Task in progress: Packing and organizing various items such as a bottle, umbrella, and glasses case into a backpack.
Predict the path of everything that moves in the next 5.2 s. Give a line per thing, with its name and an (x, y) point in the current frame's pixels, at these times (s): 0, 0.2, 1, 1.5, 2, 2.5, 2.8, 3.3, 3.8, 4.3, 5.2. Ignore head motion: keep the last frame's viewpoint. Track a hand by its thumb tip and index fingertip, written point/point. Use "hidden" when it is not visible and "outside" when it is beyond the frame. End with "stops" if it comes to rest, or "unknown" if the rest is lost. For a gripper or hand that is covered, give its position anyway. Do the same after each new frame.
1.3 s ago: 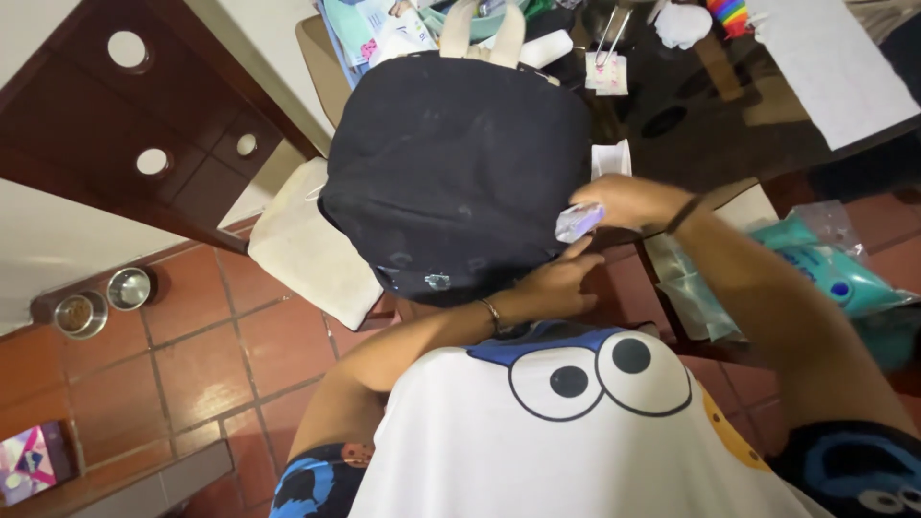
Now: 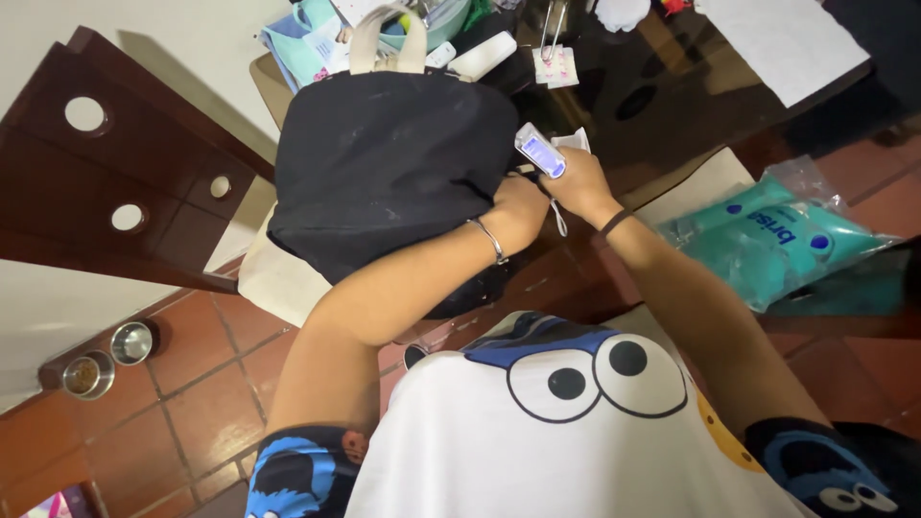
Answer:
small clear bottle with purple label: (541, 151) (542, 147) (550, 153) (555, 148) (552, 164) (532, 190) hidden hidden hidden hidden hidden
small clear spray bottle with blue label: hidden hidden hidden hidden (536, 253) hidden hidden hidden (514, 276) (565, 446) outside
left hand: (521, 213)/(524, 201) (516, 229)/(522, 213) (535, 208)/(536, 206) (542, 196)/(543, 186) (555, 241)/(556, 217) (533, 261)/(539, 231) (528, 273)/(534, 237) (525, 271)/(543, 241) (542, 248)/(551, 237) (569, 462)/(605, 414) outside
right hand: (543, 173)/(549, 167) (542, 173)/(545, 162) (550, 178)/(556, 167) (552, 176)/(559, 171) (557, 189)/(565, 167) (523, 200)/(532, 182) (525, 198)/(531, 196) (581, 202)/(579, 182) (595, 202)/(608, 181) (527, 443)/(547, 414) outside

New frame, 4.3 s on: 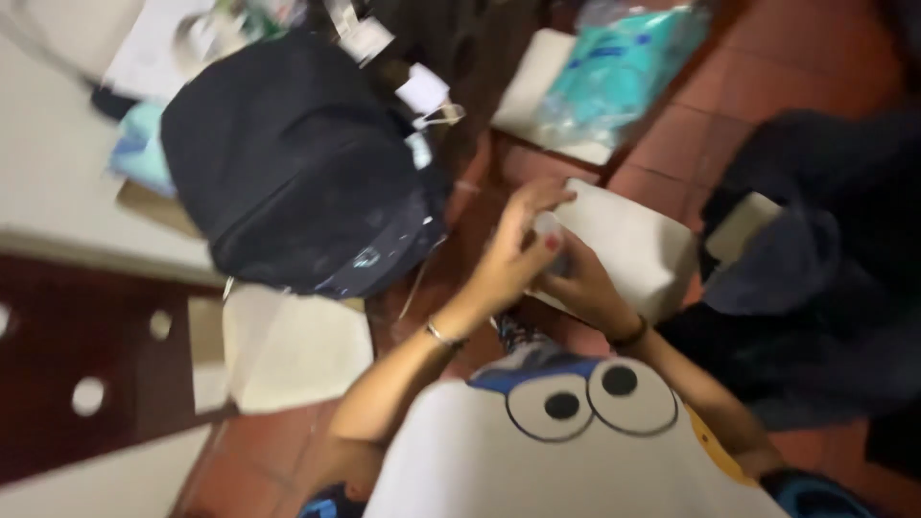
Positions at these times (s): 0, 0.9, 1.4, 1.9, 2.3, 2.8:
small clear spray bottle with blue label: (551, 245) outside outside outside outside outside
left hand: (554, 239)/(553, 188) outside outside outside outside outside
right hand: (530, 275)/(529, 246) outside outside outside outside outside

